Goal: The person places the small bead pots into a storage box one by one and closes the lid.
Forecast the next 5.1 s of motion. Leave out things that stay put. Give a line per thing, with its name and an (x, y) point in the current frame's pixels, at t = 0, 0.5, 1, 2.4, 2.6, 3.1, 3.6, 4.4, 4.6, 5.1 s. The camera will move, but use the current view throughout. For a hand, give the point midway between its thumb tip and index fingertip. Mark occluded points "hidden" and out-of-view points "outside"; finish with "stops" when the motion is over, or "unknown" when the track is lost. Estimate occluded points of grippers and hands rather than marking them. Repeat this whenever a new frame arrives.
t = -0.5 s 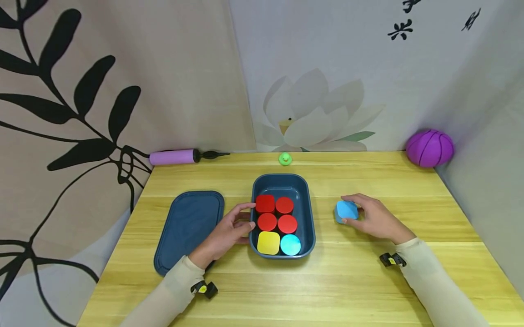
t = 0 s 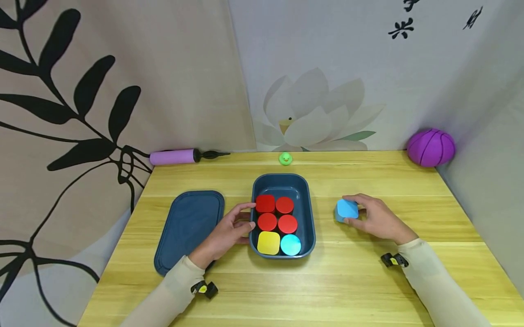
blue square bead pot: (346, 210) (334, 196) (307, 185) (275, 187) stops
right hand: (338, 209) (326, 196) (299, 184) (271, 191) (271, 191) (276, 193) (249, 208) (202, 235) stops

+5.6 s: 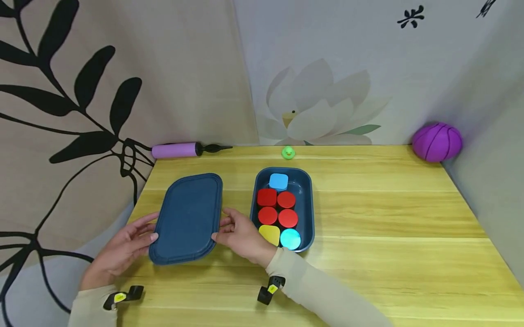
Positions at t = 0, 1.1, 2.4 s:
dark blue box lid: (187, 218) (243, 187) (277, 195)
left hand: (155, 224) (206, 200) (239, 180)
right hand: (211, 222) (271, 175) (305, 187)

